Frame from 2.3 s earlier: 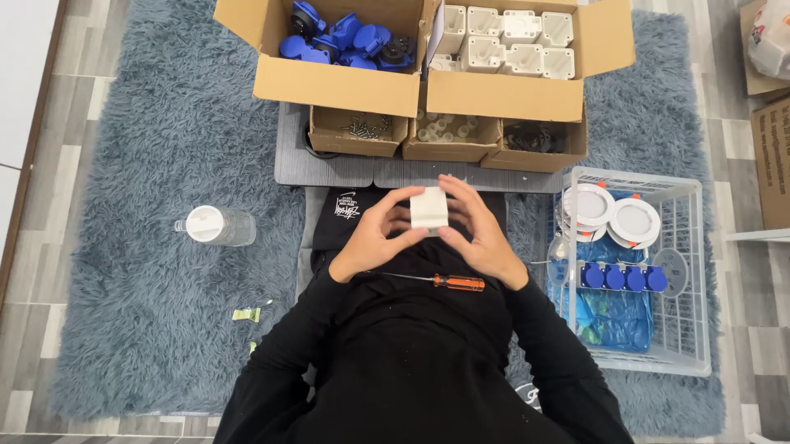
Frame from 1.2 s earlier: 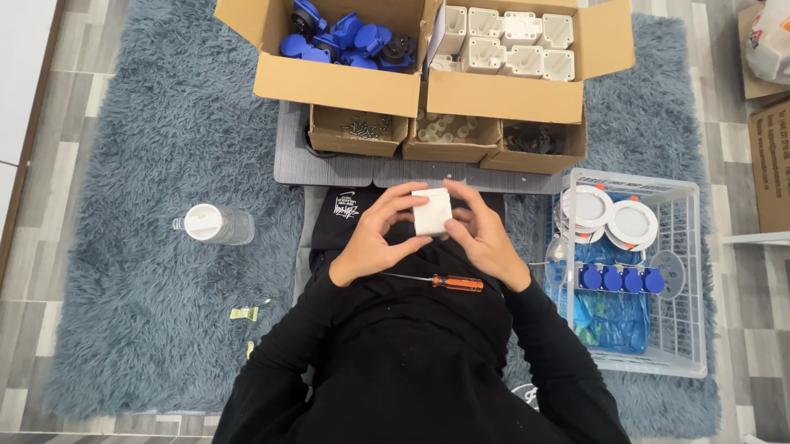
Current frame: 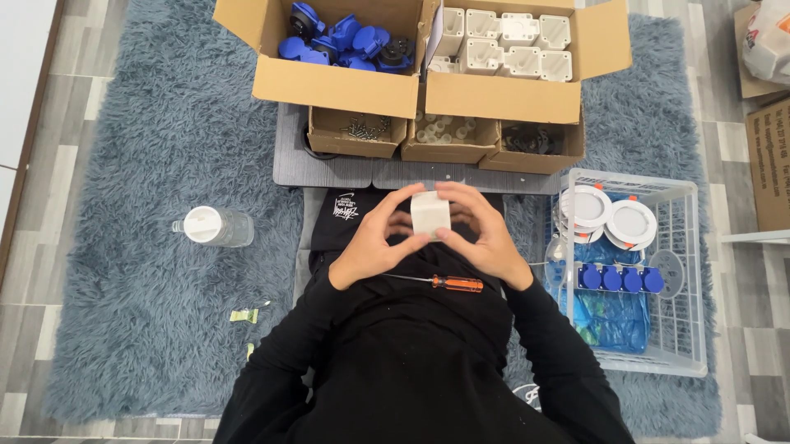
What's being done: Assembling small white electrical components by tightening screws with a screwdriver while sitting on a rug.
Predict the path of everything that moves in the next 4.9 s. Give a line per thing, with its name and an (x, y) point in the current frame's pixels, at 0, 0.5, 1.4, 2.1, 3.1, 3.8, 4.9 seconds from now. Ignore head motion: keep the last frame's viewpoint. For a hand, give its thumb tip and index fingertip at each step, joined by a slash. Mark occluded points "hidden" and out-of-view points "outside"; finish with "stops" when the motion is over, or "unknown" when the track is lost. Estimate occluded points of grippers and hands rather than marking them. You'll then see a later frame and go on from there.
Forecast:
white plastic housing: (430, 213) (434, 216) (466, 110) (456, 55) hidden (447, 52) (447, 52)
blue and white socket assembly: (590, 276) (590, 276) hidden hidden (587, 269) (627, 237) (401, 179)
left hand: (428, 242)/(421, 188) (429, 245)/(430, 201) (420, 213)/(414, 179) (415, 215)/(411, 185) (418, 212)/(419, 183) (419, 206)/(417, 180) (411, 173)/(388, 175)
right hand: (437, 231)/(438, 191) (448, 219)/(441, 187) (469, 132)/(489, 86) (454, 70)/(448, 32) (606, 261)/(622, 259) (610, 236)/(653, 230) (394, 195)/(407, 166)

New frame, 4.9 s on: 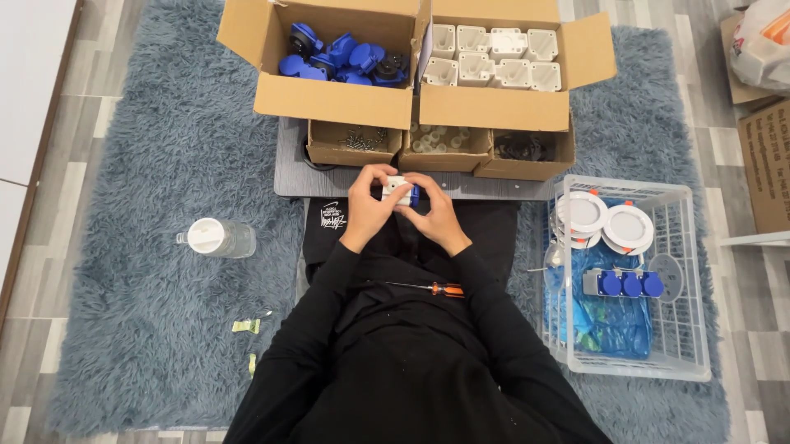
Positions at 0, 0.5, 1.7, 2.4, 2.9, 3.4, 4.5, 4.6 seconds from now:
orange-handled screwdriver: (437, 289) (437, 289) (437, 289) (437, 289) (437, 289) (437, 289) (489, 232) (493, 229)
left hand: (410, 186)/(388, 187) (399, 190)/(392, 182) (400, 193)/(409, 178) (426, 169)/(421, 165) (441, 148)/(438, 148) (415, 203)/(414, 181) stops
right hand: (394, 206)/(406, 179) (394, 206)/(406, 178) (395, 205)/(407, 177) (398, 206)/(411, 182) (394, 206)/(409, 181) (415, 227)/(424, 199) (517, 236)/(514, 230) (524, 235)/(520, 229)

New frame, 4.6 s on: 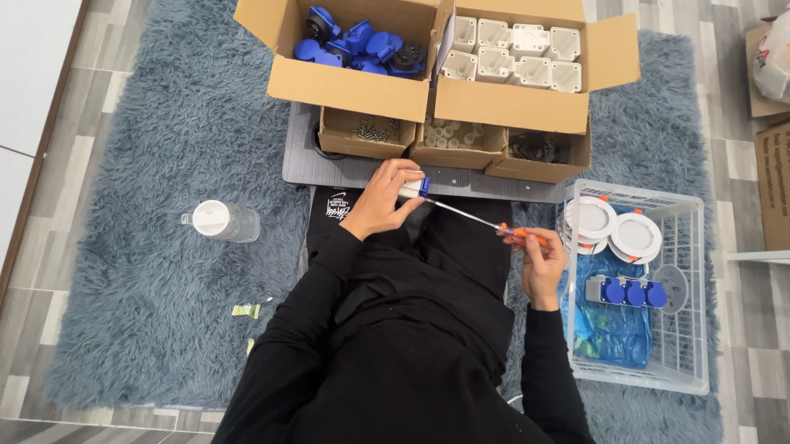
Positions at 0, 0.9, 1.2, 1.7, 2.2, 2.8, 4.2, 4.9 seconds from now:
right hand: (532, 236)/(529, 230) (527, 226)/(523, 220) (524, 222)/(516, 221) (520, 222)/(508, 222) (521, 221)/(511, 218) stops

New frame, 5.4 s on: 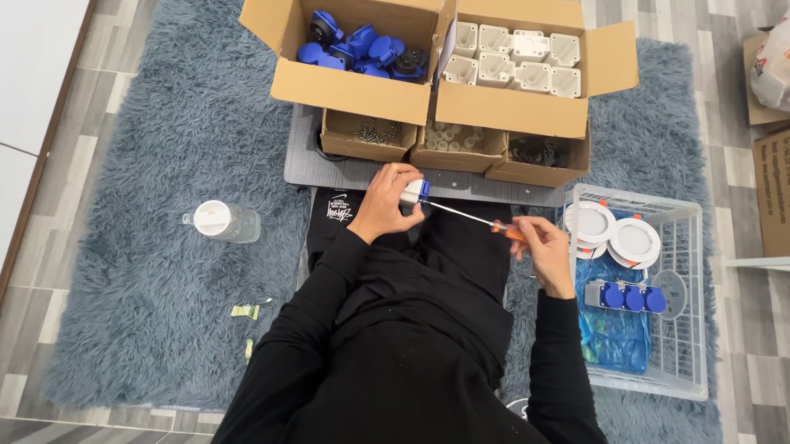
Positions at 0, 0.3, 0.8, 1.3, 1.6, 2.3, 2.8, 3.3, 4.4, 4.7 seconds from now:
orange-handled screwdriver: (496, 226) (499, 222) (498, 222) (500, 220) (500, 223) (503, 221) (510, 220) (517, 219) (510, 214) (505, 218)
left hand: (418, 205)/(422, 176) (418, 205)/(421, 177) (418, 205)/(421, 177) (419, 205)/(421, 177) (421, 205)/(422, 177) (422, 202)/(423, 175) (428, 192)/(434, 186) (378, 138)/(382, 134) (420, 200)/(426, 174) (414, 203)/(426, 186)
right hand: (525, 221)/(516, 217) (517, 232)/(523, 217) (518, 230)/(523, 217) (519, 229)/(524, 216) (525, 220)/(521, 213) (526, 225)/(525, 216) (535, 226)/(534, 217) (543, 225)/(539, 217) (546, 220)/(538, 210) (539, 221)/(533, 212)

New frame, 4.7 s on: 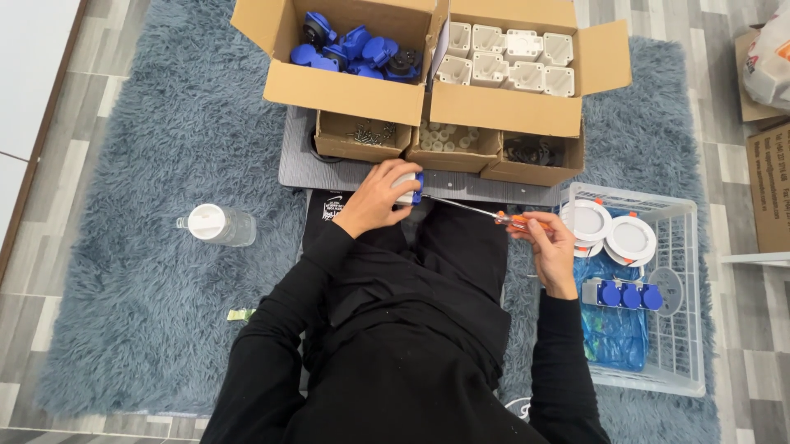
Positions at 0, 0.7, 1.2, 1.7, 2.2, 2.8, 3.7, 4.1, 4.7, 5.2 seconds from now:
left hand: (409, 203)/(421, 185) (423, 193)/(416, 190) (421, 192)/(417, 188) (413, 195)/(417, 187) (411, 196)/(416, 187) (412, 197)/(415, 187) (415, 198)/(416, 187) (416, 198)/(418, 186) (418, 197)/(418, 185) (421, 194)/(426, 181)
right hand: (534, 220)/(527, 211) (530, 216)/(524, 209) (528, 210)/(516, 207) (510, 221)/(511, 205) (511, 220)/(518, 202) (508, 215)/(510, 199) (518, 211)/(511, 205) (516, 223)/(516, 212) (527, 202)/(514, 203) (524, 218)/(525, 206)

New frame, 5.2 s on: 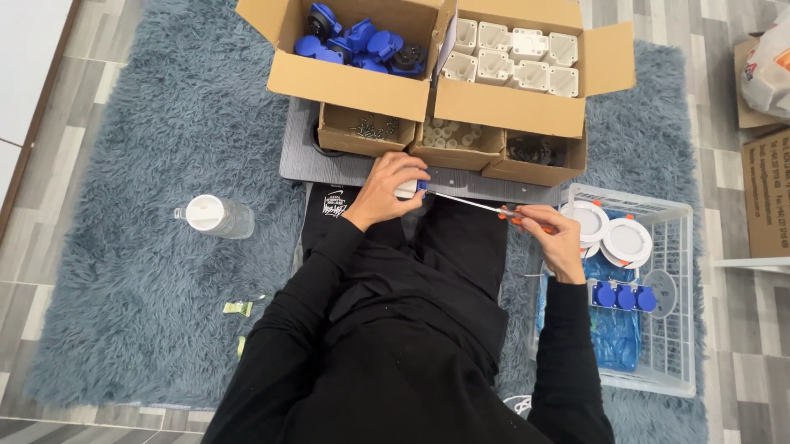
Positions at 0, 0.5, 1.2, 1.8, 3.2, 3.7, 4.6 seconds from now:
right hand: (523, 219)/(523, 207) (532, 219)/(532, 208) (538, 223)/(537, 208) (542, 214)/(535, 204) (536, 208)/(521, 209) (533, 205)/(516, 201) (520, 216)/(524, 202)

